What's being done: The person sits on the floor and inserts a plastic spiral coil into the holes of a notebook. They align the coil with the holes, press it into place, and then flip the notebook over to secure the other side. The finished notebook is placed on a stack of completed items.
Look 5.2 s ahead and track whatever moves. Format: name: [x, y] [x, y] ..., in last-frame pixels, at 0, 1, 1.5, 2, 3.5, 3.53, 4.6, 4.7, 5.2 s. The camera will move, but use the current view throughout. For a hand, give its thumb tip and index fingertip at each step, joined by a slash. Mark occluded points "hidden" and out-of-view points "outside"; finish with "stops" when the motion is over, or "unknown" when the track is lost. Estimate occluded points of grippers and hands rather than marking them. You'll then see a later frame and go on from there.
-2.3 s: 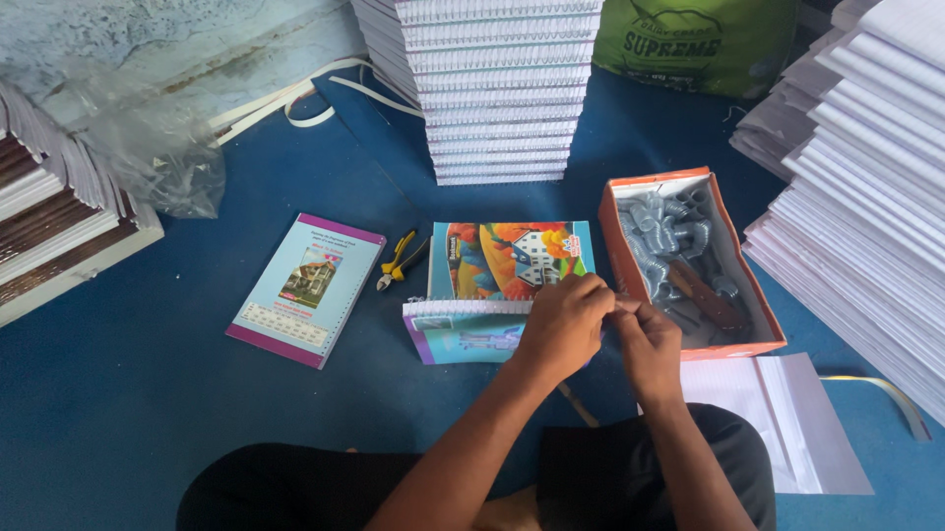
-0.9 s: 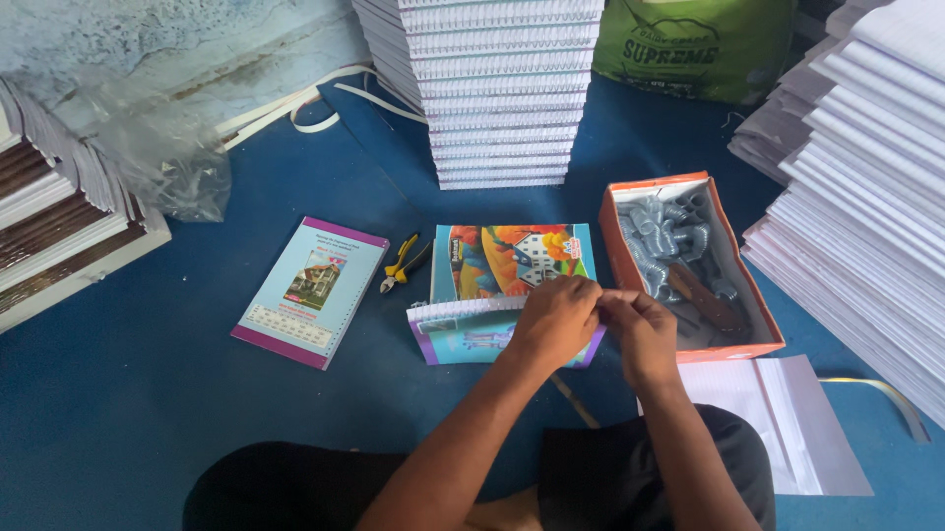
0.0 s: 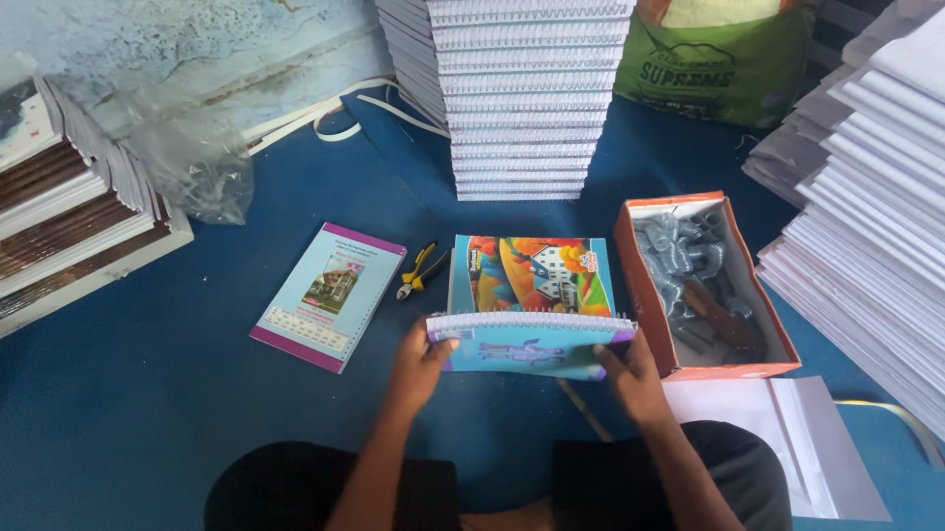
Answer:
teal spiral notebook with children on cover: [527, 347] [543, 259] [539, 263] [570, 265] [508, 317] [509, 316] [533, 317] [535, 315] [547, 145]
left hand: [457, 342]/[452, 321] [462, 255]/[450, 227] [469, 287]/[454, 260] [566, 251]/[574, 217] [399, 315]/[413, 317] [399, 311]/[413, 315] [447, 320]/[450, 327] [446, 312]/[451, 317] [407, 161]/[412, 162]
right hand: [597, 349]/[601, 327] [627, 274]/[634, 248] [605, 288]/[612, 261] [605, 294]/[608, 263] [577, 322]/[568, 310] [581, 320]/[572, 307] [615, 352]/[612, 347] [627, 344]/[617, 336] [697, 188]/[669, 181]

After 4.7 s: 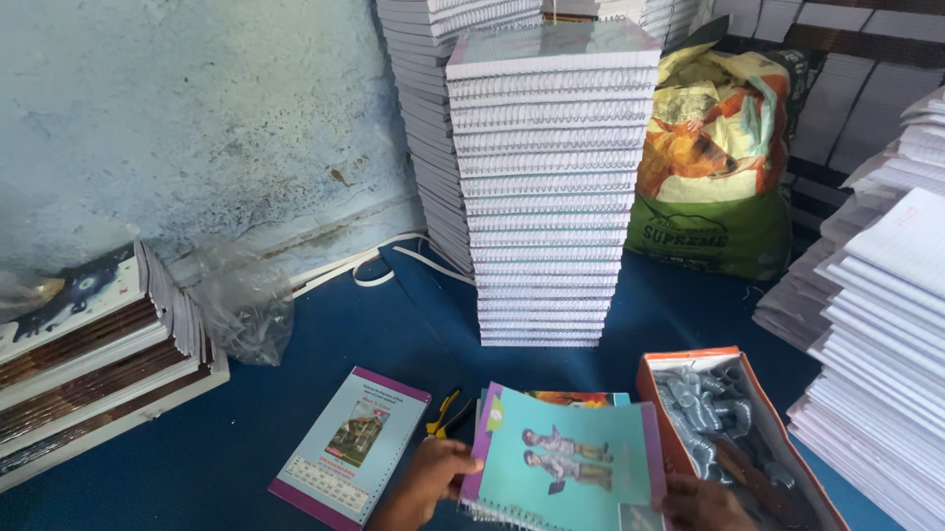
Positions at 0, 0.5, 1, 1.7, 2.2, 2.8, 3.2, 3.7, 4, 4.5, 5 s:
teal spiral notebook with children on cover: [565, 465] [578, 329] [590, 93] [558, 39] [547, 48] [545, 49] [554, 38] [554, 38] [554, 38] hidden hidden
left hand: [477, 459]/[481, 462] [456, 331]/[458, 328] [451, 104]/[454, 109] [459, 36]/[457, 45] [453, 48]/[446, 58] [451, 64]/[449, 78] [432, 42]/[439, 75] [442, 191]/[446, 198] [480, 327]/[480, 324] [386, 434]/[385, 437] [335, 443]/[332, 435]
right hand: [663, 497]/[651, 486] [712, 358]/[685, 347] [729, 97]/[714, 116] [652, 13]/[644, 8] [665, 67]/[650, 48] [643, 56]/[638, 70] [668, 21]/[648, 58] [681, 169]/[664, 186] [598, 315]/[585, 325] [550, 419]/[544, 429] [419, 462]/[419, 467]

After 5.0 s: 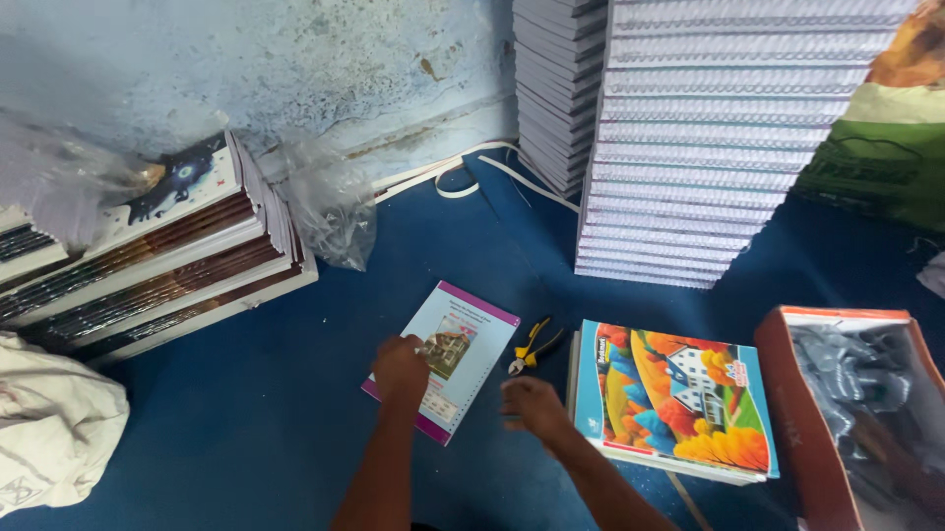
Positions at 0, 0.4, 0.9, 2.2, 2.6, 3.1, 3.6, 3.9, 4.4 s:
punched notebook with purple-edged house cover: [443, 360] [443, 360] [451, 364] [448, 357] [449, 338] [465, 375] [590, 439] [595, 427] [649, 400]
left hand: [422, 353]/[418, 345] [408, 359]/[388, 356] [409, 362]/[389, 352] [407, 360]/[389, 352] [409, 327]/[418, 350] [368, 351]/[466, 384] [497, 408]/[521, 391] [537, 405]/[554, 379] [586, 377]/[607, 360]
right hand: [508, 384]/[504, 387] [476, 387]/[477, 395] [474, 372]/[474, 384] [461, 364]/[473, 373] [455, 324]/[472, 320] [545, 406]/[527, 381] [651, 523]/[647, 504] outside/[677, 486] [744, 416]/[693, 408]

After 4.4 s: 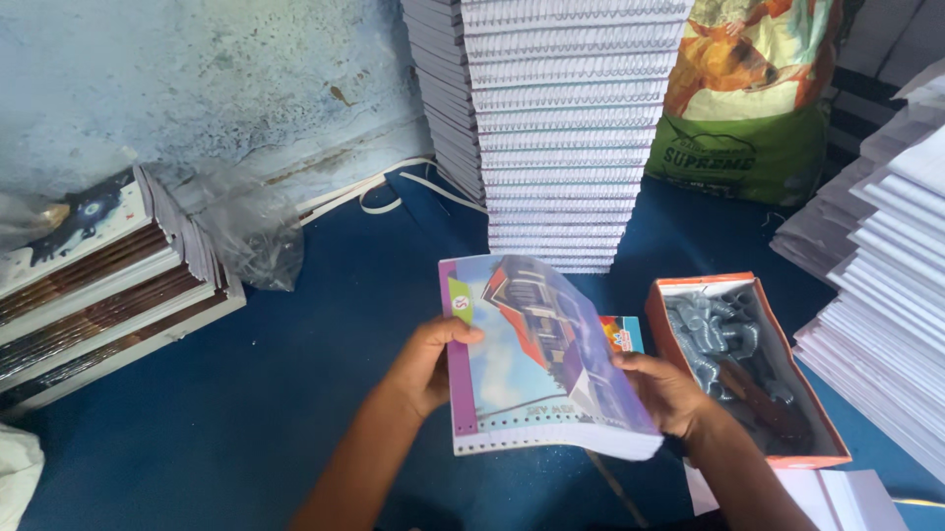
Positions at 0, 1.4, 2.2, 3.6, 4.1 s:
punched notebook with purple-edged house cover: [543, 357] [578, 346] [580, 335] [582, 340] [572, 339]
left hand: [472, 336]/[495, 322] [502, 354]/[486, 329] [503, 344]/[484, 321] [509, 346]/[497, 323] [511, 345]/[503, 323]
right hand: [619, 358]/[590, 363] [668, 341]/[659, 321] [650, 344]/[651, 332] [665, 341]/[654, 321] [534, 339]/[547, 265]

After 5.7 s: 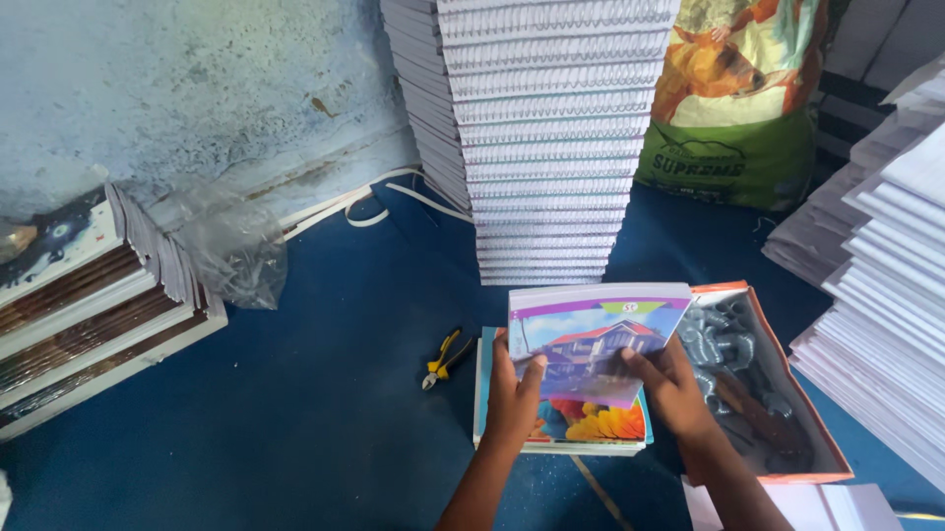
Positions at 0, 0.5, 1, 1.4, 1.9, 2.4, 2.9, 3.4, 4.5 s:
punched notebook with purple-edged house cover: [591, 344] [574, 335] [565, 383] stops
clear plastic spiral coil: hidden hidden hidden hidden hidden hidden hidden [694, 325] [554, 450]
left hand: [541, 359]/[521, 330] [535, 350]/[512, 323] [557, 418]/[555, 424] [559, 429]/[562, 433] [583, 463]/[584, 471] [606, 441]/[598, 451] [584, 418]/[580, 428] [538, 409]/[545, 415] [522, 463]/[518, 446]
right hand: [627, 351]/[628, 323] [607, 313]/[610, 296] [553, 336]/[540, 316] [546, 357]/[528, 321] [550, 357]/[534, 315] [682, 319]/[691, 311] [681, 331]/[682, 329] [718, 328]/[704, 334] [614, 454]/[602, 453]

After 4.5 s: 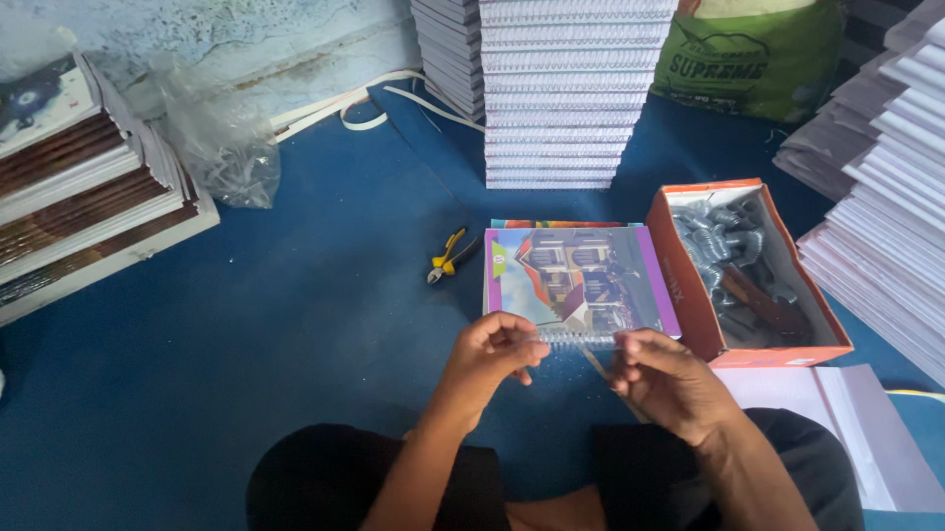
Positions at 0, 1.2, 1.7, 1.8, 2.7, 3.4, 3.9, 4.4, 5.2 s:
clear plastic spiral coil: [573, 338] [560, 337] [554, 348] [555, 342] [491, 299] [562, 342] [569, 338] [571, 325] [563, 304]
left hand: [541, 347]/[536, 334] [529, 363]/[520, 350] [512, 351]/[526, 368] [499, 353]/[510, 356] [372, 314]/[368, 309] [555, 329]/[556, 324] [576, 331]/[576, 330] [561, 317]/[537, 322] [491, 319]/[493, 318]
right hand: [633, 341]/[620, 342] [635, 300]/[638, 314] [648, 286]/[649, 304] [640, 290]/[639, 306] [758, 270]/[758, 267] [593, 327]/[583, 318] [596, 320]/[589, 318] [595, 319]/[594, 315] [680, 253]/[676, 262]

